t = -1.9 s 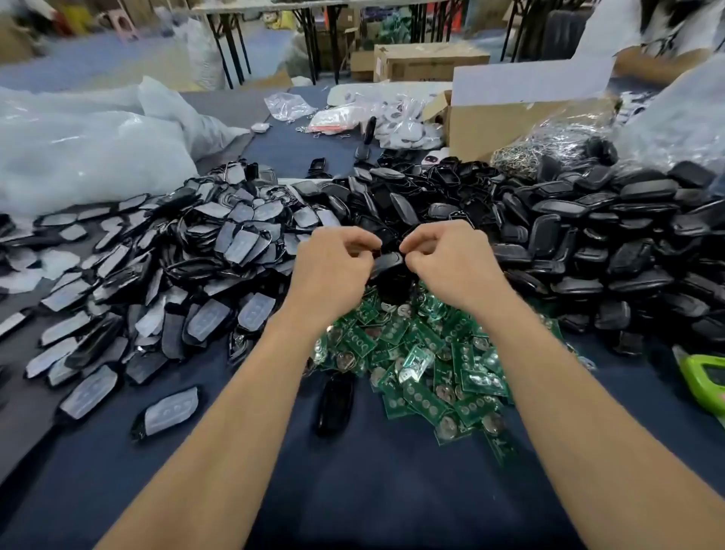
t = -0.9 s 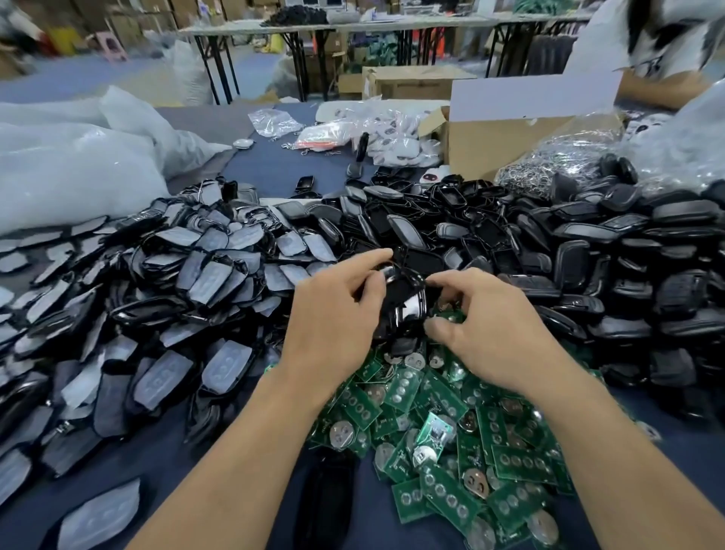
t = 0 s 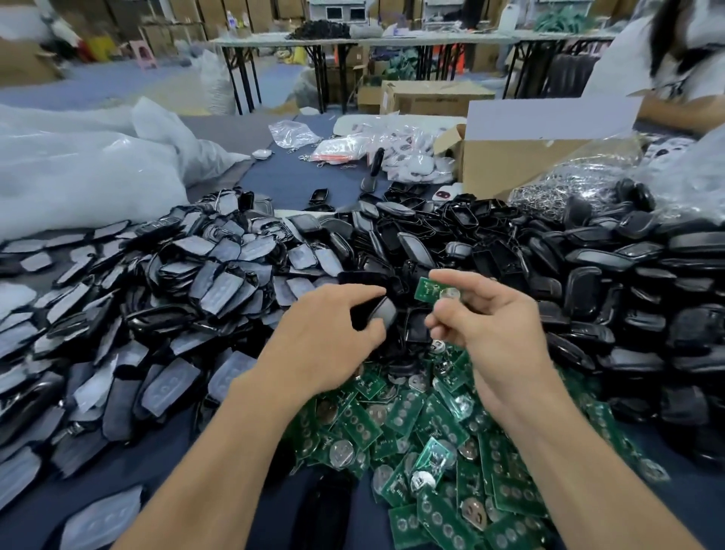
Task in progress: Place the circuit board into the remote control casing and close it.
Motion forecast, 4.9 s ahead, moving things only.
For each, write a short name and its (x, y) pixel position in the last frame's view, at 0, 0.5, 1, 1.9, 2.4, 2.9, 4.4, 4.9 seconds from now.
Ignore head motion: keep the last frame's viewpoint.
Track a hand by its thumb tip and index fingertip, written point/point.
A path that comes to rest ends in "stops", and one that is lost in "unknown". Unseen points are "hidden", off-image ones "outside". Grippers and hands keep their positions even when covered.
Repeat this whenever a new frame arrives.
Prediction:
black remote casing half: (368, 308) (389, 324) (405, 284) (390, 289) (381, 311) (393, 297) (387, 290) (399, 312)
green circuit board: (436, 291) (416, 294) (433, 291) (429, 298) (405, 299) (414, 290) (406, 297) (424, 296)
left hand: (379, 315)/(384, 278) (405, 333)/(398, 294) (382, 301)/(395, 276) (377, 285)/(386, 293) (374, 292)/(384, 314) (391, 309)/(398, 247) (386, 283)/(404, 270) (390, 289)/(406, 307)
right hand: (432, 309)/(429, 280) (417, 299)/(420, 294) (434, 276)/(434, 283) (410, 303)/(422, 290) (411, 302)/(404, 297) (415, 297)/(409, 296) (402, 301)/(397, 304) (421, 300)/(419, 293)

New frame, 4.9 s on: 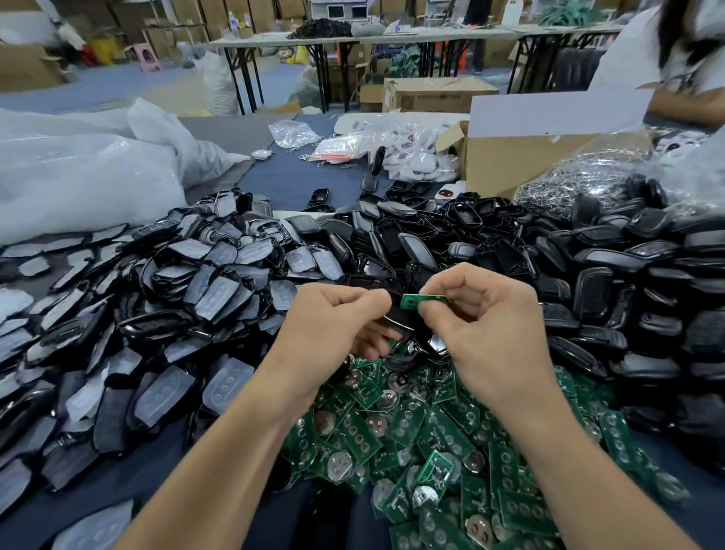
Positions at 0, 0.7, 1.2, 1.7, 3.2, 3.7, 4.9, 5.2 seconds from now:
black remote casing half: (397, 318) (400, 301) (402, 305) (400, 310) (388, 288) (389, 290) (397, 302) (401, 310)
green circuit board: (423, 302) (408, 301) (406, 307) (405, 310) (393, 288) (393, 293) (400, 304) (406, 311)
left hand: (387, 294)/(404, 313) (379, 299)/(402, 285) (385, 302)/(408, 288) (399, 311)/(409, 294) (378, 295)/(376, 278) (382, 294)/(378, 280) (390, 307)/(393, 294) (407, 307)/(414, 289)
right hand: (420, 305)/(417, 298) (415, 297)/(422, 289) (413, 299)/(422, 297) (410, 302)/(422, 304) (410, 301)/(414, 284) (409, 301)/(417, 294) (414, 297)/(435, 305) (413, 314)/(420, 306)

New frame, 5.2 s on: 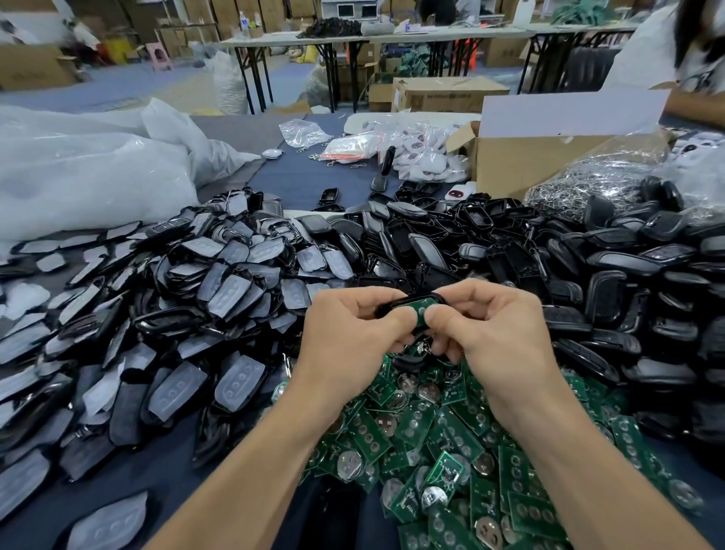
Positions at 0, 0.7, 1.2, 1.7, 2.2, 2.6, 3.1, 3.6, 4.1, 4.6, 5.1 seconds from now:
black remote casing half: (412, 311) (412, 307) (409, 312) (403, 307) (407, 310) (400, 320) (406, 310) (408, 309) (396, 314) (215, 249) (179, 257)
green circuit board: (417, 312) (415, 307) (412, 312) (405, 301) (410, 302) (400, 320) (406, 307) (410, 300) (398, 306) (214, 247) (178, 254)
black remote cover with gray face: hidden hidden hidden hidden hidden hidden hidden hidden hidden (287, 294) (231, 307)
left hand: (418, 308)/(426, 290) (408, 313)/(411, 293) (415, 310)/(427, 293) (407, 305)/(416, 296) (417, 304)/(420, 293) (410, 296)/(419, 287) (405, 307)/(421, 286) (410, 300)/(419, 287) (409, 302)/(421, 286) (218, 242)/(222, 236) (172, 246)/(174, 240)
right hand: (424, 315)/(431, 306) (431, 313)/(429, 301) (422, 318)/(419, 315) (417, 313)/(416, 302) (418, 309)/(416, 309) (408, 317)/(407, 316) (423, 305)/(429, 299) (415, 309)/(421, 304) (415, 321)/(408, 313) (304, 281)/(266, 280) (248, 284)/(215, 282)

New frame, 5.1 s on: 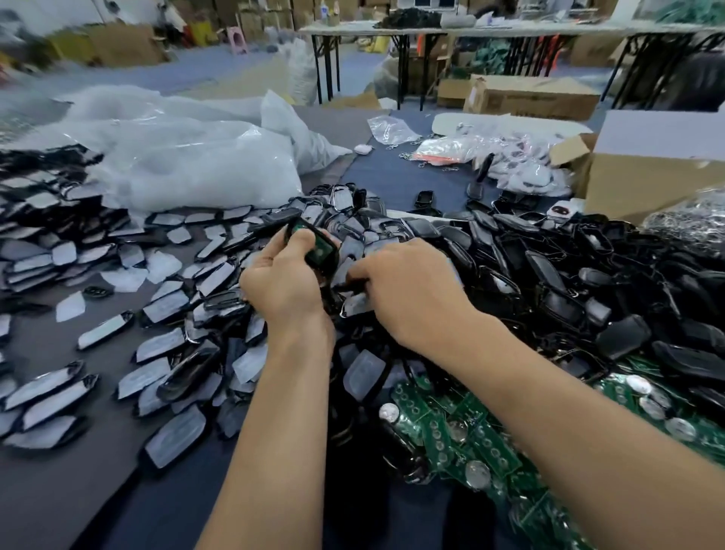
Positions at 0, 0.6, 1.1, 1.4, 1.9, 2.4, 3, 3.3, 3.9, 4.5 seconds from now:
black remote casing half: (314, 249) (464, 312) (467, 310) (467, 309) (460, 300) (471, 304) (487, 307) (493, 309) (501, 310) (501, 309)
green circuit board: (314, 247) (465, 310) (467, 310) (467, 308) (460, 300) (471, 304) hidden hidden hidden hidden
black remote cover with gray face: (358, 303) (506, 310) (493, 317) (497, 307) (496, 301) (495, 298) (495, 306) (499, 309) (506, 311) (506, 310)
left hand: (312, 240)/(310, 233) (473, 296)/(481, 290) (473, 305)/(494, 297) (473, 297)/(483, 288) (466, 292)/(475, 277) (473, 287)/(472, 272) (475, 315)/(491, 284) (485, 327)/(500, 278) (491, 335)/(497, 297) (498, 332)/(505, 290)
right hand: (377, 283)/(345, 277) (492, 327)/(501, 315) (493, 326)/(521, 306) (499, 310)/(500, 314) (487, 324)/(488, 295) (484, 326)/(491, 292) (485, 330)/(493, 289) (489, 334)/(496, 291) stops

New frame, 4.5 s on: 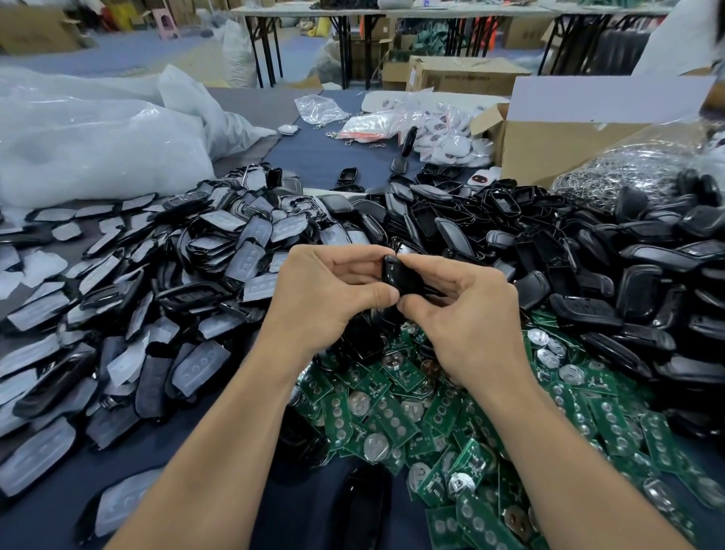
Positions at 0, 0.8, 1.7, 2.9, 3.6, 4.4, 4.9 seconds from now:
black remote casing half: (400, 276) (395, 277) (414, 277) (399, 264) (389, 268) hidden hidden
black remote cover with gray face: (404, 276) (399, 277) (418, 274) (402, 264) (391, 269) hidden hidden
black remote casing half: hidden hidden hidden hidden hidden (463, 273) (411, 265)
left hand: (398, 299)/(399, 255) (403, 301)/(392, 254) (397, 272)/(403, 255) (399, 240)/(415, 254) (378, 238)/(409, 257) (379, 252)/(399, 253) (407, 260)/(416, 236)
right hand: (397, 301)/(398, 254) (390, 303)/(390, 255) (404, 287)/(405, 261) (404, 271)/(403, 265) (390, 279)/(387, 271) (456, 285)/(464, 251) (403, 277)/(401, 256)

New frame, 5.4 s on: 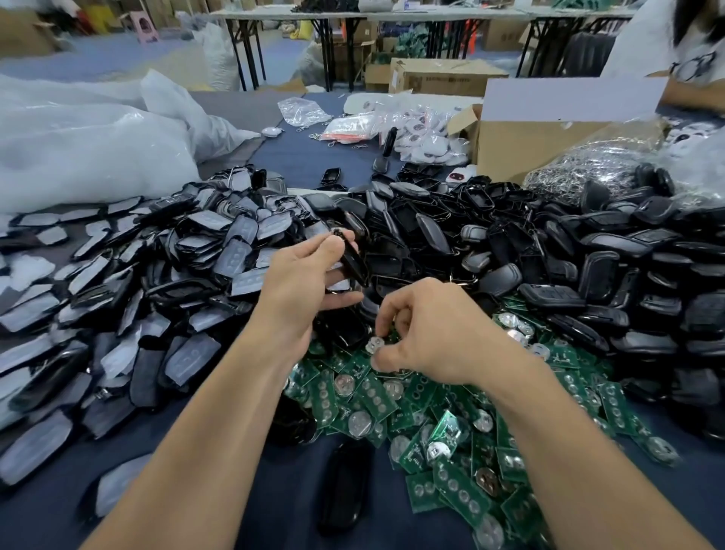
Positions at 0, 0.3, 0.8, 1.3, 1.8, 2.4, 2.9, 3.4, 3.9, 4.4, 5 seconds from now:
black remote casing half: (351, 259) (354, 259) (389, 267) (391, 263) (390, 262) (397, 261) (399, 261) (394, 264) (395, 271) (241, 210) (280, 225)
green circuit board: (379, 348) (396, 304) (427, 276) (416, 248) (409, 251) (403, 262) (402, 263) (393, 266) (396, 271) (240, 204) (281, 221)
black remote cover with gray face: hidden hidden hidden hidden hidden hidden hidden hidden hidden (280, 280) (376, 261)
left hand: (337, 241)/(362, 238) (337, 229)/(364, 241) (385, 277)/(386, 242) (381, 272)/(382, 241) (379, 280)/(382, 242) (391, 281)/(394, 244) (395, 275)/(396, 244) (384, 269)/(385, 250) (387, 279)/(398, 259) (249, 225)/(241, 213) (280, 230)/(267, 218)
right hand: (370, 362)/(385, 343) (390, 314)/(393, 299) (420, 255)/(426, 244) (419, 253)/(433, 249) (410, 260)/(418, 253) (414, 253)/(422, 264) (414, 249)/(423, 266) (401, 256)/(398, 263) (402, 276)/(396, 273) (290, 285)/(258, 280) (385, 267)/(373, 252)

